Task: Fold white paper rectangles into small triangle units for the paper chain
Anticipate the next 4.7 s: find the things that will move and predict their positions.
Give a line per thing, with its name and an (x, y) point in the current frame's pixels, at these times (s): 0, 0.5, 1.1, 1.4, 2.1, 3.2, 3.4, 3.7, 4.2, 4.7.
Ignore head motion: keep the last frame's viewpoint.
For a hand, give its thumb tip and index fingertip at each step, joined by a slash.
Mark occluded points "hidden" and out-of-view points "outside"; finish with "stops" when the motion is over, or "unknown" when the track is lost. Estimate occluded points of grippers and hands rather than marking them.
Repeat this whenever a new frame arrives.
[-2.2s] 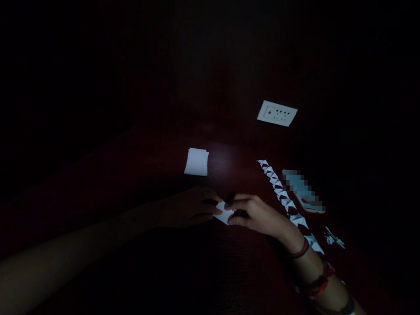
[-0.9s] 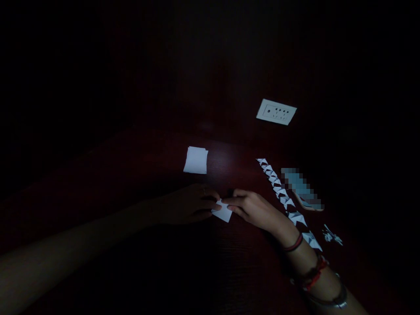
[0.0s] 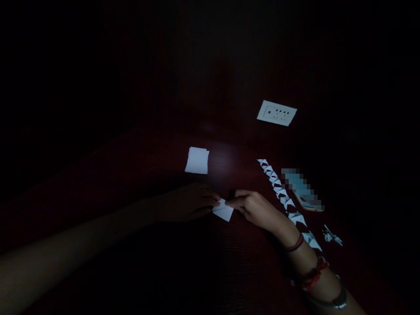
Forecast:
small folded white paper: (223, 210) (223, 210) (222, 208) (222, 208) (220, 208) (214, 213) stops
left hand: (211, 210)/(224, 206) (212, 209)/(224, 208) (211, 208)/(222, 207) (211, 207)/(222, 205) (201, 208)/(213, 201) (202, 232)/(216, 218) (201, 238)/(216, 220) (204, 235)/(216, 216) (205, 232)/(216, 217) (206, 232)/(217, 214)
right hand: (236, 206)/(225, 209) (241, 207)/(233, 213) (240, 208)/(230, 211) (234, 206)/(227, 207) (229, 215)/(222, 205) (223, 218)/(216, 214) (225, 215)/(218, 215) (225, 212)/(220, 216) (226, 209)/(226, 213) (224, 208)/(223, 211)

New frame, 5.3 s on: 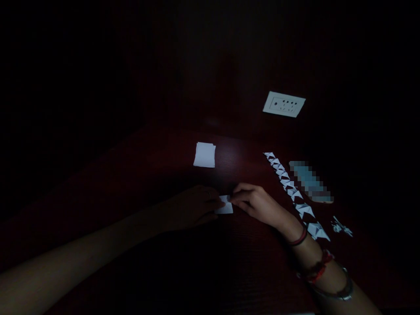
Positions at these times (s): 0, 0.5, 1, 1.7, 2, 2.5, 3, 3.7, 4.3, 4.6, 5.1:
left hand: (218, 215)/(225, 206) (217, 214)/(226, 206) (217, 212)/(224, 206) (214, 213)/(224, 207) (212, 219)/(224, 205) (213, 223)/(225, 209) (212, 226)/(226, 212) (213, 225)/(227, 212) (213, 226)/(227, 211) (213, 225)/(227, 212) (212, 221)/(225, 209)
right hand: (236, 202)/(229, 206) (239, 207)/(225, 207) (243, 207)/(233, 211) (236, 212)/(228, 213) (236, 195)/(230, 194) (235, 202)/(232, 198) (234, 202)/(233, 198) (233, 201)/(233, 198) (233, 201)/(234, 198) (233, 200)/(234, 200) (235, 203)/(229, 202)

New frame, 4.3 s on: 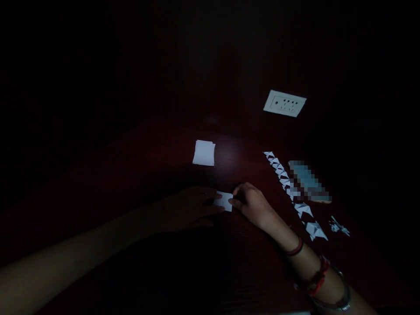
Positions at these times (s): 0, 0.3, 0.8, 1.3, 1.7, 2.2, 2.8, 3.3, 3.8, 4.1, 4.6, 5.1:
right hand: (232, 200)/(233, 197) (232, 199)/(233, 199) (234, 203)/(228, 201) (231, 202)/(226, 203) (232, 207)/(227, 208) (232, 208)/(229, 212) (235, 210)/(226, 212) (236, 208)/(225, 208) (235, 207)/(224, 206) (236, 207)/(226, 209) (239, 206)/(227, 207) (235, 207)/(225, 207)

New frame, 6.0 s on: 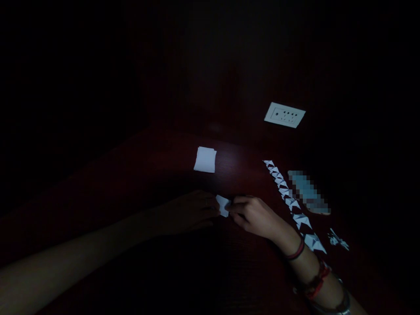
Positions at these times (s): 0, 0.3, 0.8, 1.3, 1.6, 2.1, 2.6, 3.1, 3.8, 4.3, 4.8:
left hand: (211, 225)/(222, 215) (213, 223)/(224, 215) (210, 224)/(223, 220) (210, 219)/(222, 217) (209, 221)/(221, 215) (210, 221)/(222, 210) (211, 219)/(222, 209) (209, 216)/(219, 208) (204, 217)/(218, 210) (203, 219)/(220, 213) (203, 215)/(221, 214)
right hand: (234, 214)/(227, 216) (233, 215)/(226, 215) (232, 214)/(227, 214) (229, 215)/(225, 215) (228, 215)/(226, 215) (229, 213)/(228, 215) (229, 220)/(222, 214) (229, 222)/(223, 215) (231, 220)/(222, 210) (233, 219)/(224, 216) (236, 207)/(227, 201)

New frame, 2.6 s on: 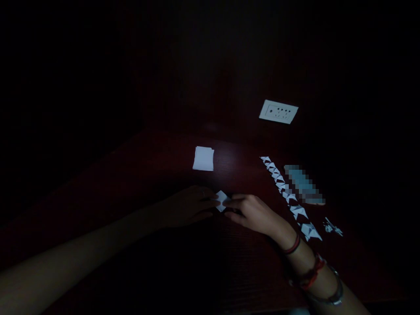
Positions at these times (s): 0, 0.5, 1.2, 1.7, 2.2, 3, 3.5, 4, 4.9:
left hand: (211, 214)/(221, 204) (210, 211)/(219, 203) (205, 213)/(218, 205) (204, 214)/(220, 208) (204, 210)/(220, 209) (201, 209)/(222, 210) stops
right hand: (228, 213)/(222, 209) (229, 215)/(223, 209) (230, 213)/(221, 205) (232, 212)/(224, 211) (234, 201)/(226, 196) (232, 203)/(228, 206) (230, 195)/(228, 201) (230, 206)/(221, 202) (230, 196)/(230, 200)

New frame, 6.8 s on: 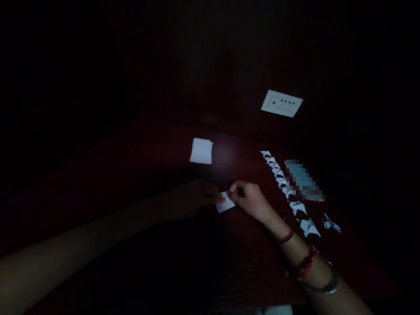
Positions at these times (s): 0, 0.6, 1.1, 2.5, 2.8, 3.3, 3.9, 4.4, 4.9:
small folded white paper: (225, 202) (225, 202) (226, 202) (225, 200) (222, 202) (219, 203) (218, 202) (217, 202) (218, 197)
right hand: (231, 194)/(229, 197) (231, 193)/(230, 197) (230, 191)/(229, 194) (231, 193)/(228, 195) (235, 201)/(224, 203) (235, 205)/(219, 205) (241, 200)/(227, 203) (239, 203)/(220, 201) (238, 202)/(221, 203)

